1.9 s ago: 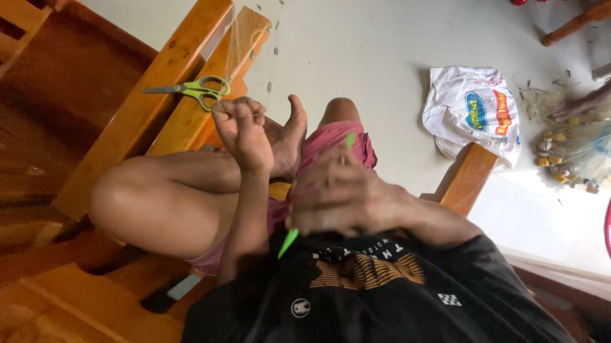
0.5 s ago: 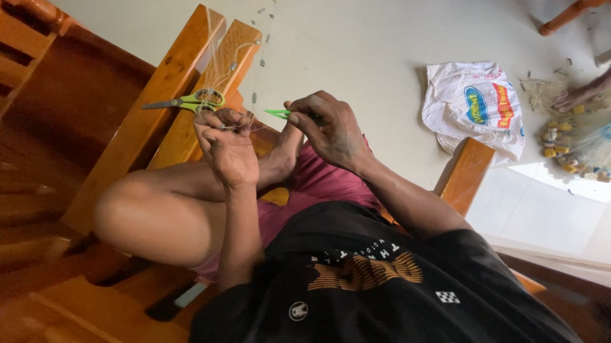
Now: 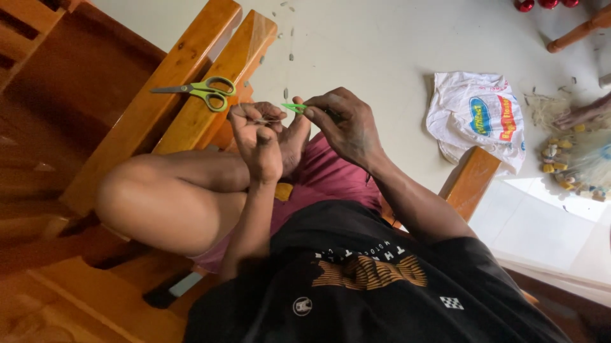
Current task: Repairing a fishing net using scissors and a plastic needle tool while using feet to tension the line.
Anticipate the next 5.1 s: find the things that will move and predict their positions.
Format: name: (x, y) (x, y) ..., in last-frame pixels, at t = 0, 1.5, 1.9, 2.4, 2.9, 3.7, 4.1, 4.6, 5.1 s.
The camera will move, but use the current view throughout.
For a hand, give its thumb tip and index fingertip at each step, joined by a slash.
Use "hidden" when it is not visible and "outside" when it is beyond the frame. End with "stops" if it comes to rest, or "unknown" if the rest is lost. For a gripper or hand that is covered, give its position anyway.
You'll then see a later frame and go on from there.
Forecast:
green plastic netting needle: (298, 109) (299, 109) (302, 109) (410, 142) (353, 191) (381, 190) (312, 220) (291, 241) (255, 250)
clear fishing net with small weights: (256, 100) (275, 107) (286, 99) (277, 100) (278, 100) (277, 102) (282, 91) (241, 68) (231, 75)
left hand: (264, 132)/(256, 115) (245, 117)/(264, 121) (303, 121)/(287, 124) (286, 118)/(275, 120) (284, 119)/(274, 120) (294, 114)/(279, 128) (295, 101)/(288, 98) (233, 93)/(246, 91) (276, 103)/(238, 100)
right hand: (304, 109)/(304, 104) (306, 109)/(307, 107) (317, 117)/(308, 97) (413, 151)/(399, 127) (352, 189)/(344, 186) (375, 188)/(366, 188) (319, 218)/(310, 213) (302, 236)/(290, 225) (266, 250)/(262, 239)

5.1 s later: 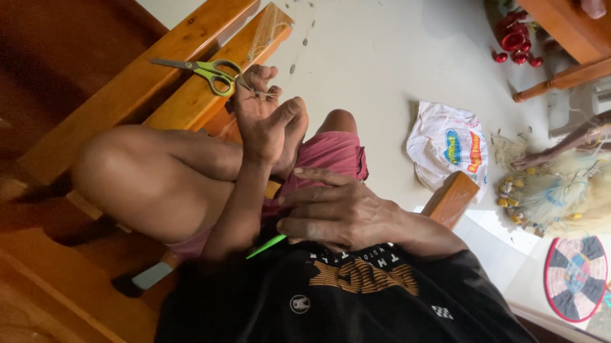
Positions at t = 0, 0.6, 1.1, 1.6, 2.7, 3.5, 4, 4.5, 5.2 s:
green plastic netting needle: (275, 241) (347, 78) (319, 84) (280, 70) (301, 194) (323, 44) (297, 79) (286, 231) (312, 152)
clear fishing net with small weights: (260, 62) (270, 85) (273, 86) (273, 77) (267, 80) (245, 69) (269, 81) (262, 77) (255, 62)
left hand: (299, 98)/(260, 88) (270, 90)/(260, 99) (263, 87)/(267, 103) (277, 87)/(285, 99) (285, 98)/(266, 104) (244, 89)/(246, 104) (256, 89)/(257, 97) (256, 84)/(263, 90) (269, 77)/(249, 96)
right hand: (288, 242)/(281, 230) (321, 82)/(315, 81) (308, 86)/(308, 74) (288, 85)/(286, 71) (313, 194)/(307, 183) (283, 58)/(281, 63) (287, 114)/(277, 72) (264, 210)/(272, 217) (319, 160)/(309, 166)

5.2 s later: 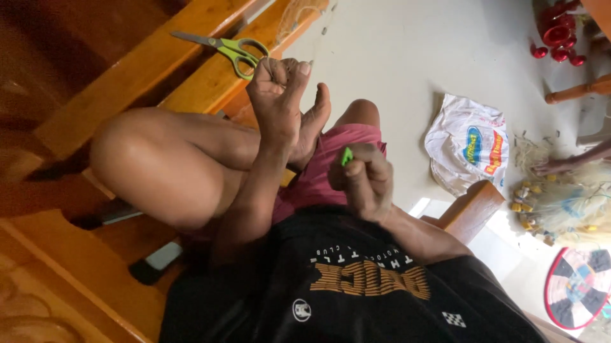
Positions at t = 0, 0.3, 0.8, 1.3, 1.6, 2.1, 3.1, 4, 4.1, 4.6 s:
green plastic netting needle: (347, 157) (412, 78) outside outside outside outside outside outside stops
green-handled scissors: (226, 48) (226, 48) (226, 48) (226, 48) (216, 44) (259, 56) outside outside stops
clear fishing net with small weights: (291, 48) (294, 0) outside outside outside outside outside outside stops
left hand: (304, 67)/(280, 86) (274, 2)/(273, 13) outside outside outside outside outside stops
right hand: (354, 167)/(341, 172) (420, 84)/(402, 85) outside outside (228, 59)/(232, 48) (278, 84)/(276, 62) (302, 32)/outside (299, 26)/outside stops

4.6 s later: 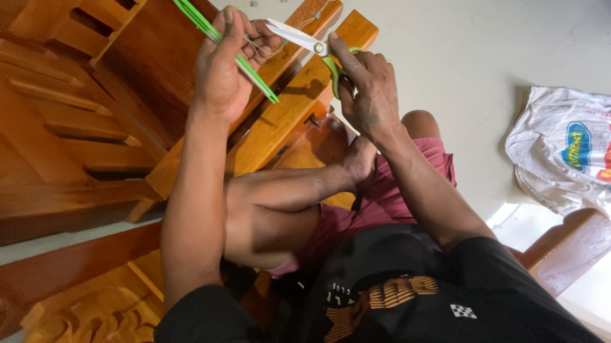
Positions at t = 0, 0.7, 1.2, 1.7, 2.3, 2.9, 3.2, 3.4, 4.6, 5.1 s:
green plastic netting needle: (224, 47) (225, 48) (224, 49) (164, 48) (177, 44) (346, 79) (456, 67) (516, 72) (531, 163) (555, 163)
green-handled scissors: (323, 50) (323, 50) (325, 49) (300, 92) (289, 88) (291, 93) stops
clear fishing net with small weights: (262, 41) (262, 42) (262, 44) (204, 14) (215, 14) (371, 29) (353, 38) (325, 14) (501, 109) (528, 111)
left hand: (233, 16)/(249, 36) (233, 13)/(247, 36) (230, 15)/(246, 36) (160, 13)/(174, 21) (174, 9)/(192, 29) (371, 88)/(359, 82) (348, 77)/(327, 65) (283, 2)/(274, 13) (453, 144)/(454, 144) (463, 178)/(461, 171)
right hand: (351, 75)/(335, 39) (354, 75)/(335, 39) (348, 77)/(338, 40) (320, 113)/(311, 91) (311, 100)/(306, 88) (345, 101)/(350, 77) (459, 70)/(460, 59) (530, 66)/(528, 58) (528, 143)/(515, 135) (560, 138)/(547, 133)

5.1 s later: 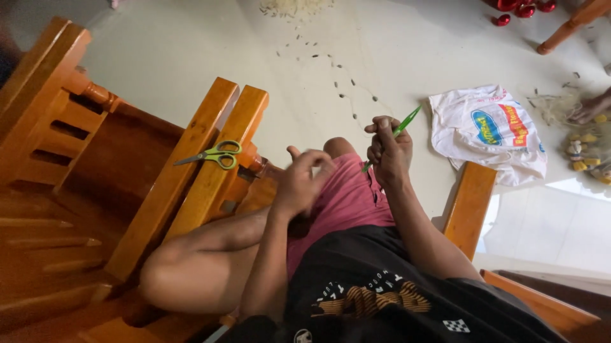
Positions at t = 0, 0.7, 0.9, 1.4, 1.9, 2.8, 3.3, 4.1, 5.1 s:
green plastic netting needle: (393, 136) (358, 149) (341, 142) (314, 119) (326, 151) (319, 148) (316, 143) (306, 153) (217, 161)
clear fishing net with small weights: (358, 110) (326, 125) (304, 128) (217, 141) (229, 148) (277, 137) (282, 151) (246, 154) (154, 157)
left hand: (336, 168)/(334, 163) (311, 143)/(320, 128) (294, 153)/(299, 138) (173, 194)/(174, 177) (160, 178)/(163, 162) (255, 147)/(264, 140) (267, 164)/(272, 156) (215, 168)/(218, 166) (135, 193)/(138, 188)
right hand: (385, 119)/(379, 119) (339, 146)/(333, 138) (326, 139)/(316, 137) (301, 97)/(284, 76) (302, 143)/(294, 122) (295, 145)/(288, 126) (299, 137)/(287, 126) (286, 152)/(281, 154) (214, 167)/(204, 156)

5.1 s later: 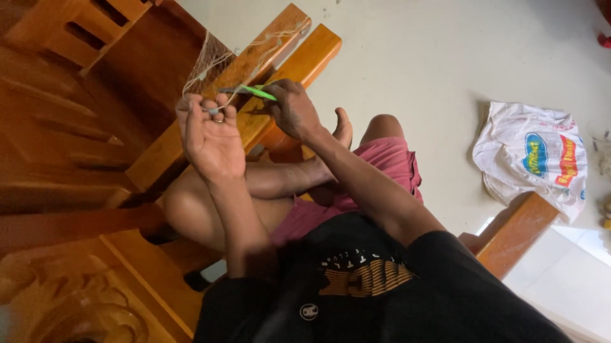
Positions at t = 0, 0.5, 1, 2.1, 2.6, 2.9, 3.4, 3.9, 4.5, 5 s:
green plastic netting needle: (272, 97) (274, 102) (359, 140) (441, 152) (447, 151) (445, 150) (442, 159) (445, 155) (419, 171) (410, 164)
green-handled scissors: (254, 90) (258, 90) (355, 134) (467, 130) (473, 131) (473, 131) (469, 138) (465, 135) (434, 144) (416, 146)
clear fishing net with small weights: (220, 71) (220, 67) (281, 73) (400, 130) (398, 132) (401, 131) (386, 129) (360, 127) (353, 123) (355, 125)
left hand: (190, 106)/(194, 102) (188, 104)/(192, 98) (247, 99)/(250, 102) (393, 143)/(369, 139) (401, 156)/(373, 143) (403, 149)/(377, 144) (389, 148)/(371, 141) (361, 137)/(348, 142) (365, 139)/(348, 138) (365, 141)/(352, 143)
right hand: (268, 103)/(261, 88) (272, 107)/(269, 96) (357, 159)/(367, 136) (403, 138)/(424, 127) (407, 138)/(428, 126) (406, 138)/(428, 127) (415, 148)/(434, 128) (420, 146)/(434, 135) (403, 162)/(414, 141) (412, 161)/(410, 130)

